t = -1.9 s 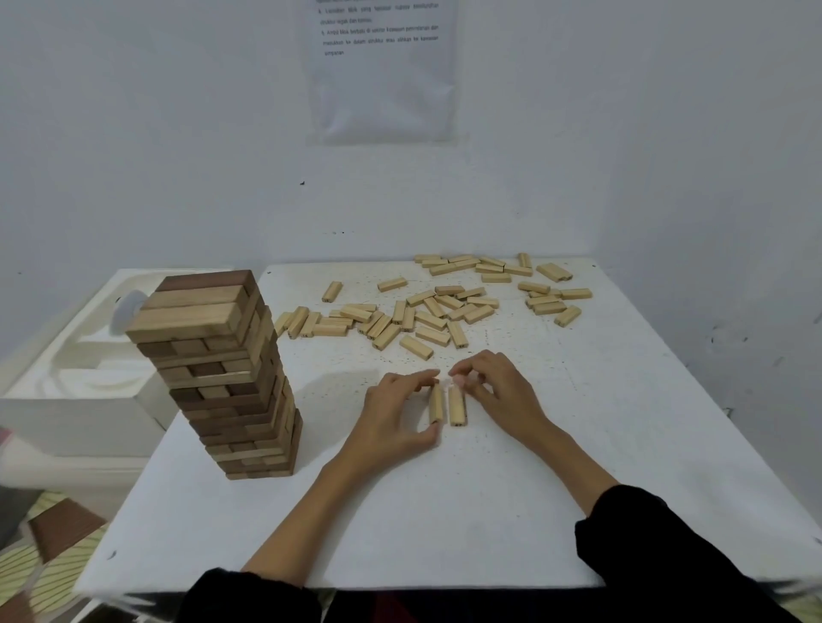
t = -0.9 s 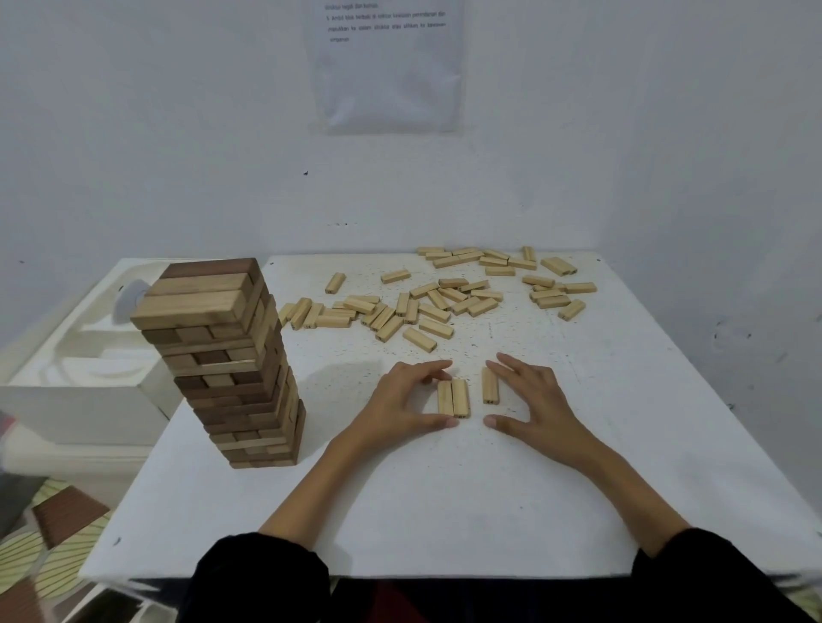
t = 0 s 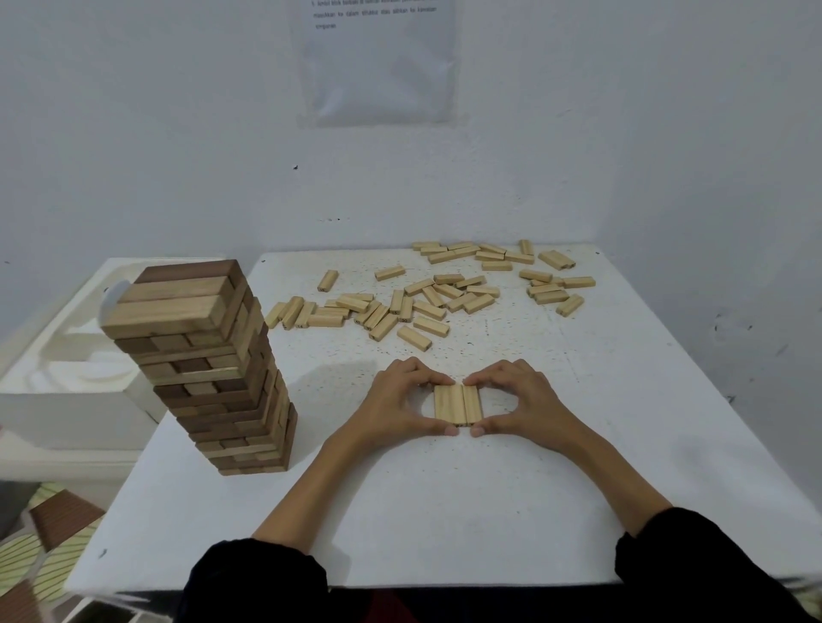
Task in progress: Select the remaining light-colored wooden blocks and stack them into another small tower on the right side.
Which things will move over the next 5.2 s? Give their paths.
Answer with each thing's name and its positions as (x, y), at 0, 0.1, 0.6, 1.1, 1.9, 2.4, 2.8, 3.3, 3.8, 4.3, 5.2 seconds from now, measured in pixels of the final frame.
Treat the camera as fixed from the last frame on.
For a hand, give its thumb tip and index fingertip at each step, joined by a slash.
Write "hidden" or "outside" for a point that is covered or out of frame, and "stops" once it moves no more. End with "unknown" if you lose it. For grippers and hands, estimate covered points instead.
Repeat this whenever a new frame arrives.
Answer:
light wooden block: (442, 403) (442, 404) (446, 407) (445, 409) (492, 411) (560, 417) (590, 418) stops
light wooden block: (457, 403) (457, 404) (460, 407) (459, 409) (509, 411) (578, 416) (610, 418) stops
light wooden block: (471, 403) (471, 404) (475, 407) (475, 409) (525, 410) (596, 418) (628, 420) stops
light wooden block: (414, 338) (414, 338) (414, 338) (414, 338) (414, 338) (414, 338) (414, 338) (414, 338) (414, 338) (422, 340) (456, 385)
light wooden block: (432, 325) (432, 325) (432, 325) (432, 325) (432, 325) (432, 325) (432, 325) (432, 325) (431, 322) (444, 341) (472, 380)
light wooden block: (384, 326) (384, 326) (384, 326) (384, 326) (384, 326) hidden hidden hidden hidden (384, 345) (427, 384)
left hand: (461, 429)/(456, 379) (461, 430)/(457, 380) (467, 438)/(460, 367) (418, 363)/(414, 339) (419, 365)/(422, 347) (433, 348)/(432, 332) (431, 346)/(422, 325) (431, 332)/(395, 302) (393, 337)/(390, 318) (390, 344)/(388, 334) (441, 382)/(435, 370)
right hand: (465, 430)/(461, 379) (464, 431)/(462, 380) (458, 434)/(454, 379) (439, 439)/(433, 376) (489, 435)/(483, 383) (559, 441)/(553, 389) (593, 444)/(586, 390) (589, 430)/(586, 375) (418, 351)/(420, 320) (425, 346)/(428, 333) (461, 412)/(463, 368)

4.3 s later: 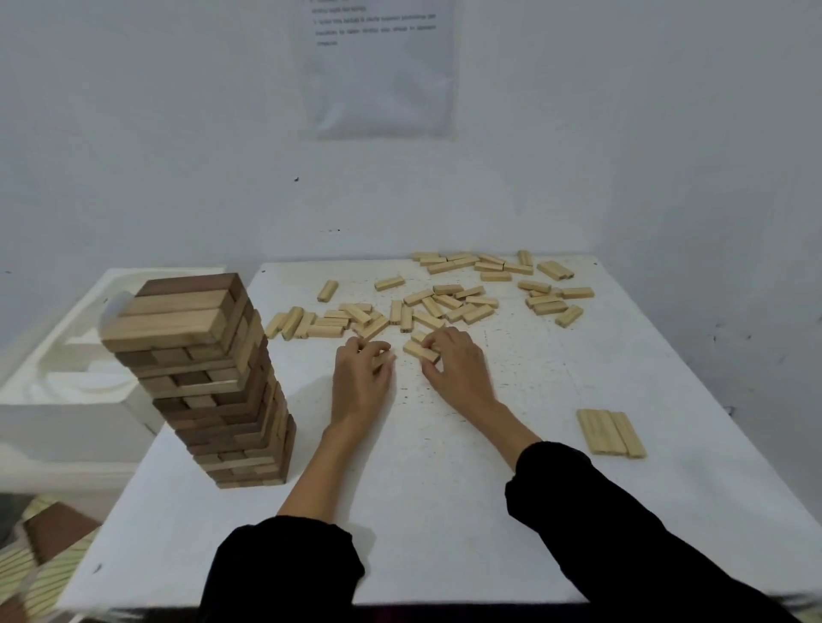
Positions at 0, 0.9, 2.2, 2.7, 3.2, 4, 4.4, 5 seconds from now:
light wooden block: (421, 351) (455, 397) (454, 399) (456, 398) (456, 398) (500, 396) (598, 412) (612, 425)
light wooden block: (443, 352) (471, 392) (453, 387) (454, 386) (454, 386) (496, 386) (594, 400) (606, 411)
light wooden block: (383, 356) (426, 395) (457, 412) (458, 411) (458, 411) (504, 410) (604, 425) (617, 440)
left hand: (389, 355)/(388, 345) (441, 394)/(434, 382) (472, 437)/(426, 372) (456, 429)/(423, 370) (468, 431)/(425, 368) (500, 423)/(490, 377) (606, 441)/(584, 392) (619, 477)/(565, 384)
right hand: (425, 357)/(427, 343) (460, 424)/(463, 380) (441, 453)/(473, 376) (458, 445)/(472, 370) (480, 423)/(473, 365) (511, 423)/(500, 374) (612, 441)/(599, 391) (629, 470)/(622, 381)

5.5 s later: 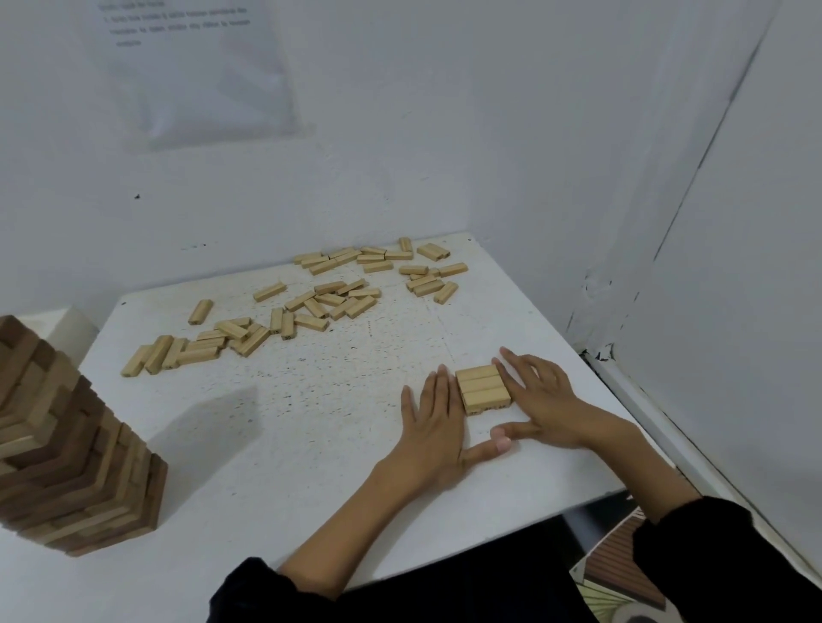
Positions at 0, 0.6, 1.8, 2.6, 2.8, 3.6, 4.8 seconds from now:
light wooden block: (311, 321) (311, 321) hidden hidden hidden (318, 355) (363, 444)
light wooden block: (444, 293) (444, 293) (446, 294) (435, 292) (434, 294) (369, 369) (368, 421)
left hand: (511, 445)/(453, 366) (489, 413)/(467, 370) (305, 341)/(315, 315) (323, 306)/(322, 293) (329, 309)/(332, 295) (319, 363)/(316, 344) (364, 467)/(345, 411)
right hand: (504, 434)/(494, 354) (490, 414)/(478, 365) (457, 298)/(441, 280) (448, 299)/(431, 275) (442, 302)/(437, 289) (359, 383)/(359, 358) (351, 397)/(352, 387)

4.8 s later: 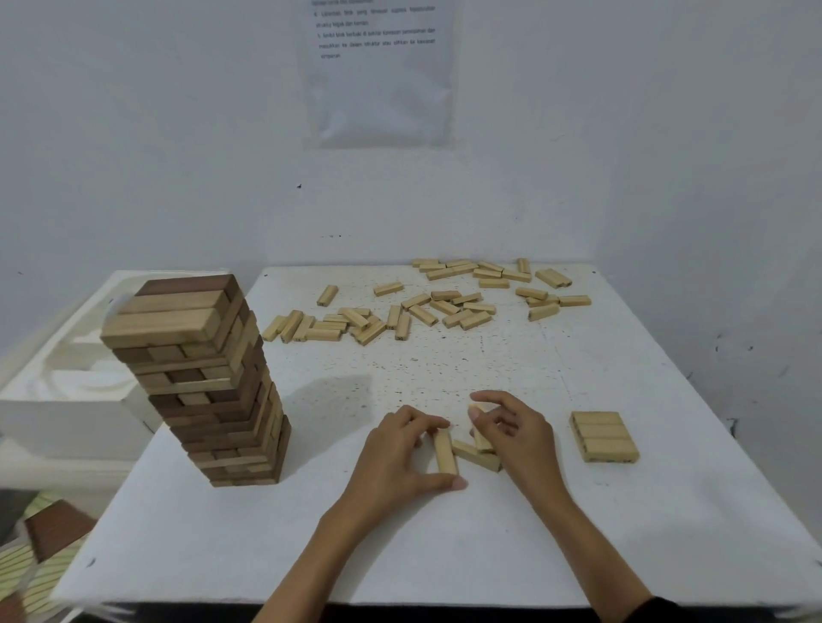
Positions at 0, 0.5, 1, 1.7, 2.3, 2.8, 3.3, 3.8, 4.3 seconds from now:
light wooden block: (444, 452) (433, 445) (434, 446) (418, 444) (422, 444) (428, 446) (432, 448) (544, 412) (591, 419)
light wooden block: (477, 455) (477, 455) (461, 440) (437, 446) (439, 446) (443, 447) (447, 448) (562, 414) (611, 420)
light wooden block: (482, 438) (511, 455) (503, 444) (507, 448) (510, 451) (460, 447) (463, 448) (580, 414) (629, 420)
left hand: (471, 483)/(456, 421) (452, 466)/(448, 412) (453, 474)/(446, 421) (438, 474)/(432, 415) (440, 474)/(438, 421) (442, 477)/(439, 412) (447, 477)/(444, 427) (560, 440)/(553, 391) (618, 444)/(598, 402)
right hand: (467, 410)/(469, 400) (492, 424)/(498, 418) (460, 458)/(460, 433) (428, 465)/(422, 421) (504, 487)/(488, 416) (456, 485)/(451, 406) (450, 476)/(444, 421) (576, 444)/(558, 390) (621, 443)/(604, 393)

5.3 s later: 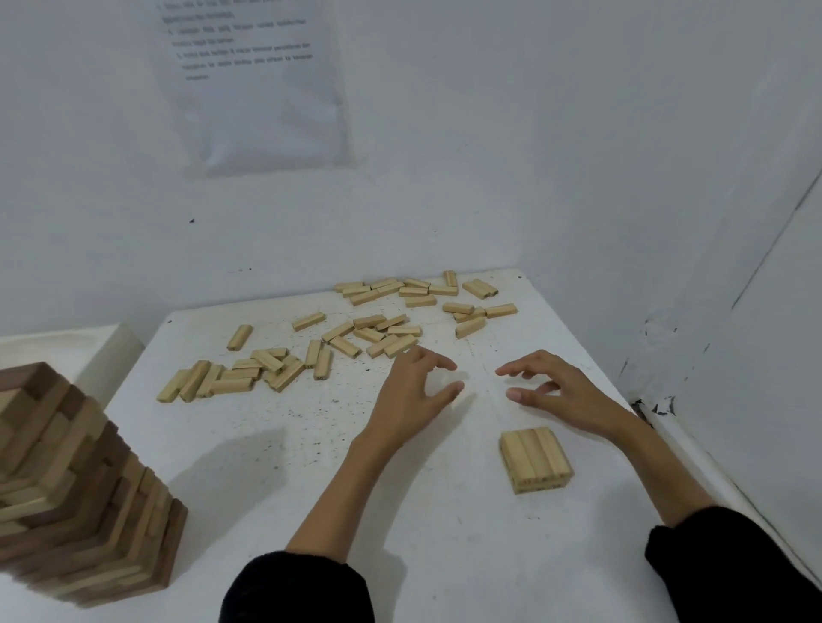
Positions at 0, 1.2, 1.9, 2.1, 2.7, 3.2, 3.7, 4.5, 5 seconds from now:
light wooden block: (470, 326) (473, 348) (412, 458) (388, 492) (353, 516) (346, 525) (342, 526) (350, 518) (340, 526)
light wooden block: (401, 344) (410, 356) (363, 444) (348, 482) (328, 482) (331, 486) (327, 487) (340, 488) (335, 490)
light wooden block: (381, 346) hidden hidden hidden (338, 496) (329, 510) (332, 507) (345, 503) (338, 508)
left hand: (462, 383)/(455, 367) (403, 370)/(402, 355) (356, 454)/(360, 440) (353, 487)/(352, 455) (340, 509)/(338, 464) (337, 571)/(307, 447) (339, 583)/(310, 457) (339, 534)/(346, 467) (335, 594)/(323, 461)
right hand: (510, 394)/(497, 374) (477, 359)/(471, 346) (402, 462)/(396, 440) (373, 495)/(372, 463) (344, 536)/(341, 472) (326, 560)/(367, 447) (347, 579)/(372, 449) (350, 537)/(351, 467) (348, 579)/(385, 456)

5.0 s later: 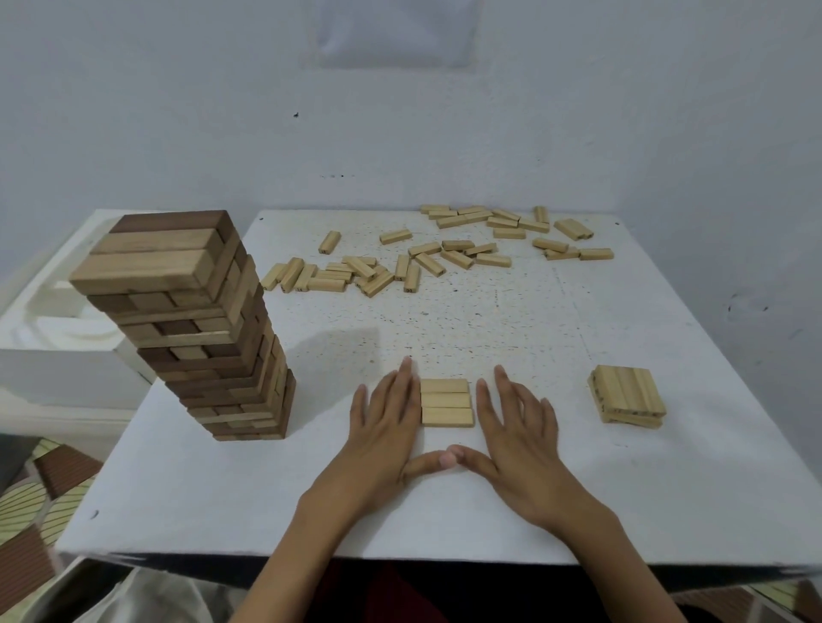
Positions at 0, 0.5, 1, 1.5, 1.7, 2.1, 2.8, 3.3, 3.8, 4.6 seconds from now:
light wooden block: (447, 416) (449, 417) (450, 414) (475, 404) (548, 383) (639, 384) (635, 396) (631, 396) (633, 396) (642, 399)
light wooden block: (444, 385) (446, 386) (449, 386) (474, 374) (545, 354) (632, 358) (629, 367) (625, 367) (627, 367) (632, 369)
light wooden block: (446, 401) (447, 400) (449, 400) (474, 389) (547, 368) (635, 370) (631, 381) (627, 381) (629, 382) (636, 384)
left hand: (456, 465)/(422, 362) (464, 473)/(420, 361) (445, 426)/(440, 371) (466, 415)/(465, 365) (536, 397)/(530, 343) (627, 397)/(616, 349) (630, 423)/(609, 337) (621, 425)/(609, 325) (634, 434)/(613, 329) (613, 347)/(632, 346)
right hand: (468, 455)/(479, 368) (476, 446)/(474, 368) (454, 430)/(450, 376) (484, 419)/(477, 365) (558, 403)/(551, 346) (640, 401)/(638, 350) (640, 423)/(638, 339) (639, 426)/(630, 368) (635, 434)/(628, 364) (702, 350)/(632, 331)

